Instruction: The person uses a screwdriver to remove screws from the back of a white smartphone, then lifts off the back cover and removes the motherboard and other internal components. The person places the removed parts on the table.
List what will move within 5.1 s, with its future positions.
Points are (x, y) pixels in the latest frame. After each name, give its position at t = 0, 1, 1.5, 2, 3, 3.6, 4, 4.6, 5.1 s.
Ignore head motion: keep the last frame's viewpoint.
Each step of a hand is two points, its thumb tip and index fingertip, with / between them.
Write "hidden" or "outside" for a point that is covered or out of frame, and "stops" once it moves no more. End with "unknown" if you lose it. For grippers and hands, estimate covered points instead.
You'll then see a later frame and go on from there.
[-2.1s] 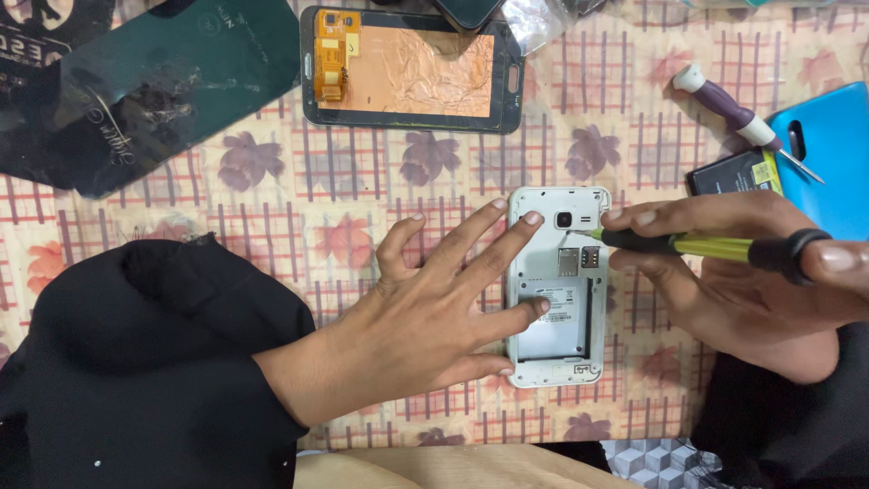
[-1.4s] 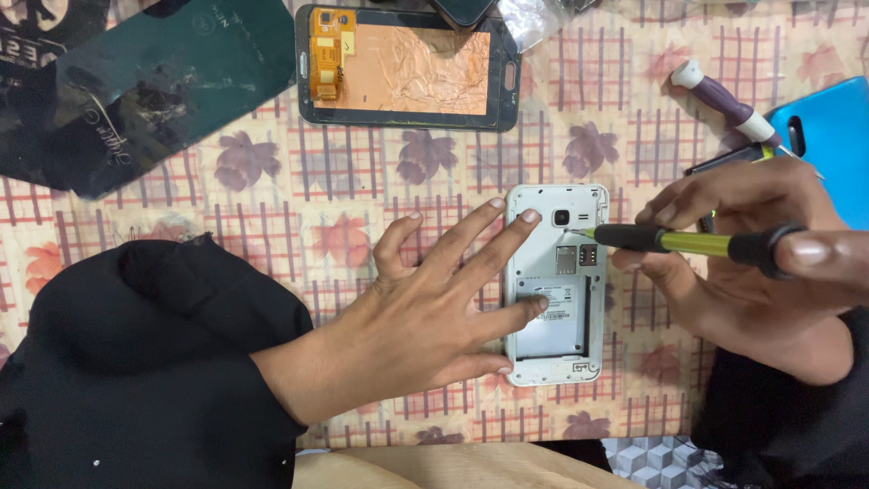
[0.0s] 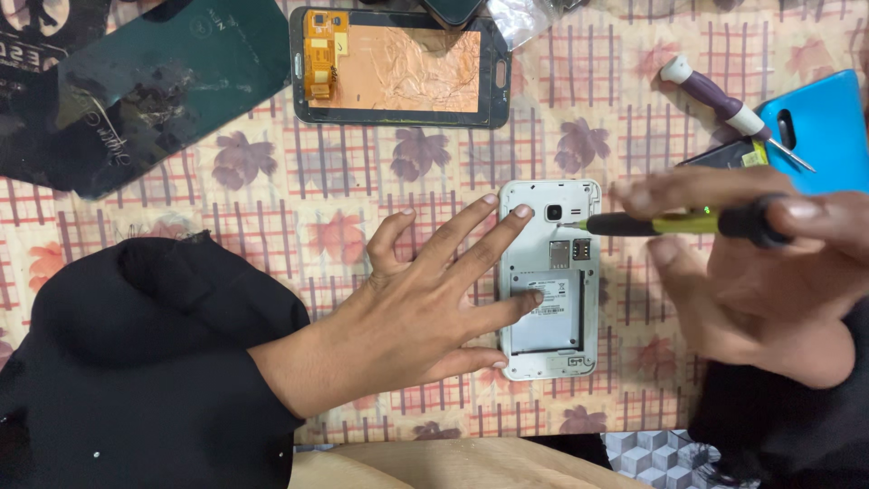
yellow and black screwdriver: (679, 223) (667, 230) (681, 223) (670, 207) (631, 279) (602, 284) (596, 285) stops
right hand: (639, 236)/(748, 186) (628, 246)/(752, 220) (623, 250)/(750, 209) (610, 234)/(714, 186) (703, 292)/(578, 285) (551, 298)/(584, 253) (569, 300)/(600, 271) (579, 295)/(611, 255) (551, 307)/(600, 263)

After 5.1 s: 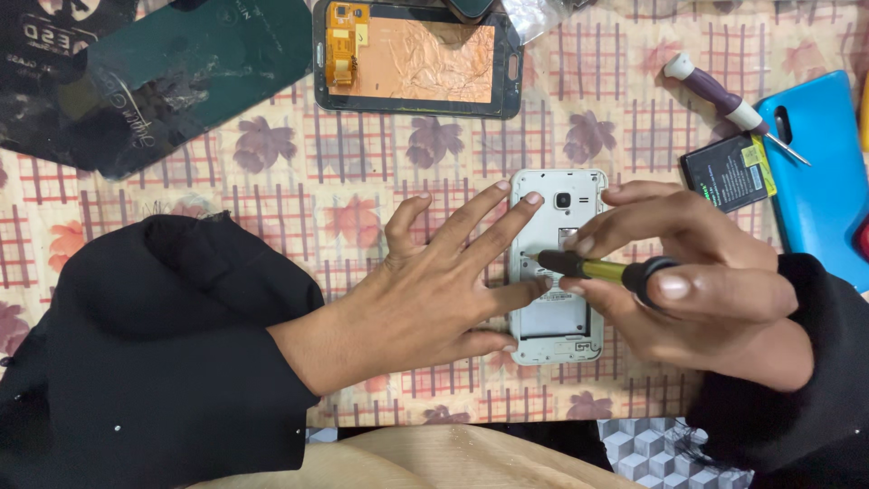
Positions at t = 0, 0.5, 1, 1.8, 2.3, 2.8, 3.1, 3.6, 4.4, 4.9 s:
yellow and black screwdriver: (603, 270) (593, 268) (611, 255) (615, 260) (697, 394) (634, 369) (633, 370) (621, 369) (611, 379) (604, 377)
white smartphone: (558, 266) (557, 266) (559, 265) (561, 264) (547, 223) stops
left hand: (510, 361)/(537, 297) (508, 364)/(552, 293) (512, 360)/(539, 296) (517, 361)/(540, 295) (509, 339)/(525, 245) (508, 331)/(521, 249) (511, 334)/(523, 250) stops
right hand: (557, 299)/(612, 252) (563, 296)/(638, 249) (599, 266)/(644, 232) (550, 273)/(587, 230) (655, 424)/(633, 371) (709, 409)/(592, 343) (717, 418)/(586, 353) (637, 393)/(584, 361) (679, 427)/(677, 410) (566, 413)/(644, 390)

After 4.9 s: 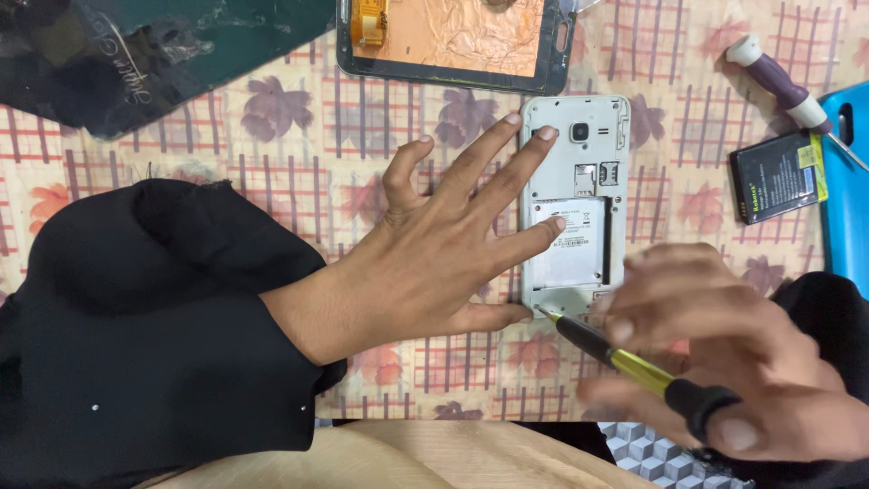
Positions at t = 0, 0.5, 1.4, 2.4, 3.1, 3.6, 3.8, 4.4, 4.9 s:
yellow and black screwdriver: (638, 369) (643, 363) (623, 388) (632, 372) (654, 389) (730, 422) (738, 419) (679, 392) (660, 399)
left hand: (526, 327)/(548, 234) (528, 326)/(548, 234) (529, 326)/(548, 234) (531, 328)/(549, 233) (531, 321)/(549, 235) (542, 341)/(533, 329) (510, 285)/(495, 293) (467, 259)/(483, 253) (487, 248)/(496, 245)
right hand: (591, 403)/(688, 384) (658, 404)/(718, 393) (654, 434)/(633, 381) (681, 440)/(582, 371) (751, 406)/(585, 347) (671, 435)/(666, 383) (694, 429)/(661, 381) (755, 428)/(637, 356) (726, 433)/(642, 364)

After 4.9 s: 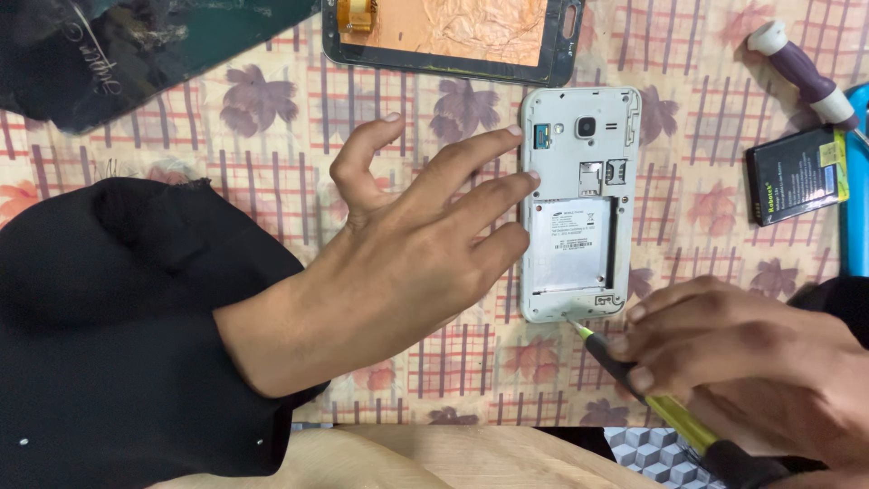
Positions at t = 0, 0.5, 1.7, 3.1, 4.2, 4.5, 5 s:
yellow and black screwdriver: (673, 414) (670, 397) (669, 399) (673, 384) (670, 371) (672, 361) (682, 352)
left hand: (494, 250)/(503, 246) (505, 255)/(502, 251) (499, 252)/(496, 253) outside/(431, 450) (459, 430)/(462, 410) (475, 451)/(474, 424) (536, 368)/(524, 354)
right hand: (746, 456)/(655, 376) (739, 477)/(680, 390) (748, 464)/(655, 376) (725, 417)/(644, 352) (730, 402)/(646, 342) (728, 385)/(665, 336) (655, 379)/(712, 360)

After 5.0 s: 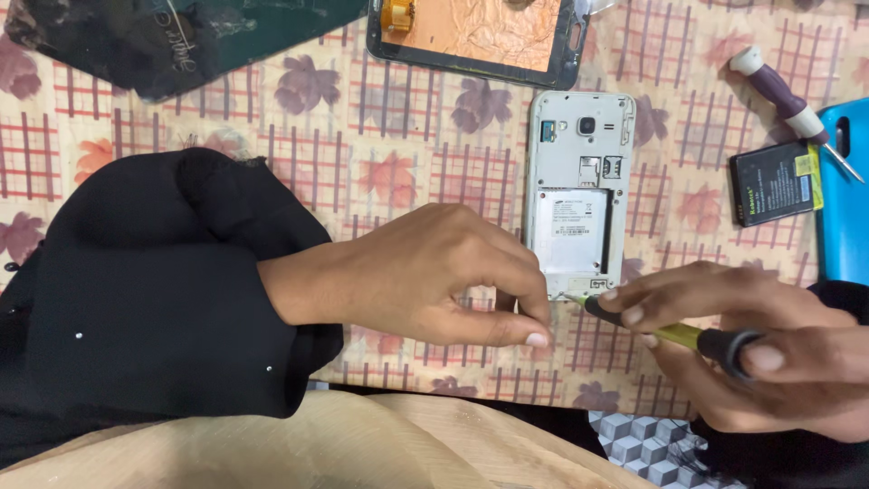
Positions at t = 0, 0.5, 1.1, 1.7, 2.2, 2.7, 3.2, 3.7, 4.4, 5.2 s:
yellow and black screwdriver: (676, 333) (659, 347) (664, 361) (663, 367) (666, 362) (673, 371) (692, 383) (659, 365) (663, 371) (667, 371)
left hand: (536, 341)/(526, 331) (539, 340)/(529, 329) (539, 338)/(526, 327) (533, 340)/(527, 330) (534, 340)/(526, 330) (531, 344)/(526, 330) (538, 345)/(533, 329) (530, 323)/(534, 312) stops
right hand: (650, 363)/(703, 333) (707, 395)/(637, 323) (705, 414)/(628, 324) (748, 430)/(625, 333) (741, 418)/(617, 335) (748, 429)/(722, 386) (774, 423)/(649, 360) (734, 415)/(685, 376) (720, 415)/(647, 368) (735, 422)/(624, 333)

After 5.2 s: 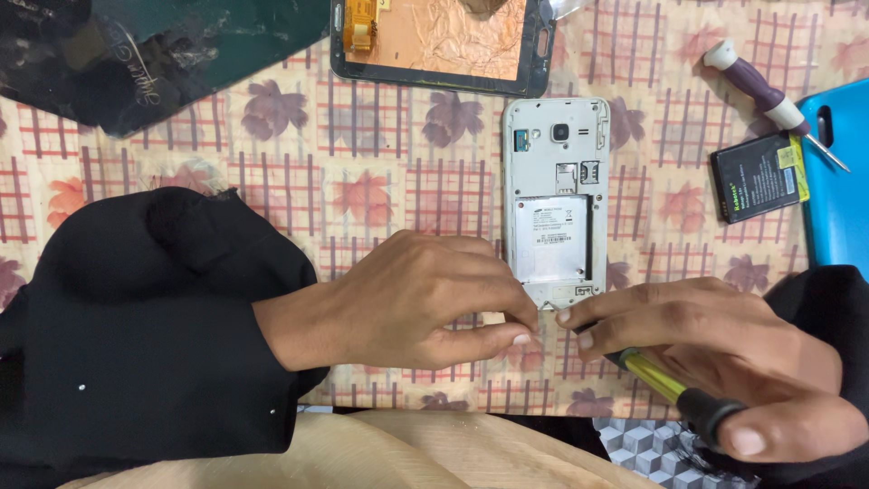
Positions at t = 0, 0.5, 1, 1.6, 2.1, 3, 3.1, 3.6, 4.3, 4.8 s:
yellow and black screwdriver: (652, 375) (683, 369) (685, 372) (680, 383) (686, 359) (700, 370) (703, 381) (694, 381) (704, 383) (738, 372)
left hand: (515, 337)/(519, 325) (506, 342)/(509, 322) (503, 344)/(505, 321) (501, 342)/(505, 324) (506, 339)/(504, 325) (524, 348)/(527, 324) (520, 345)/(530, 325) (512, 342)/(519, 318) (511, 341)/(514, 318) (520, 340)/(500, 320)
right hand: (720, 424)/(610, 339) (746, 412)/(626, 346) (751, 405)/(629, 343) (763, 433)/(682, 346) (750, 412)/(726, 378) (788, 407)/(678, 336) (781, 423)/(657, 349) (788, 409)/(663, 337) (777, 421)/(635, 358) (823, 400)/(643, 362)

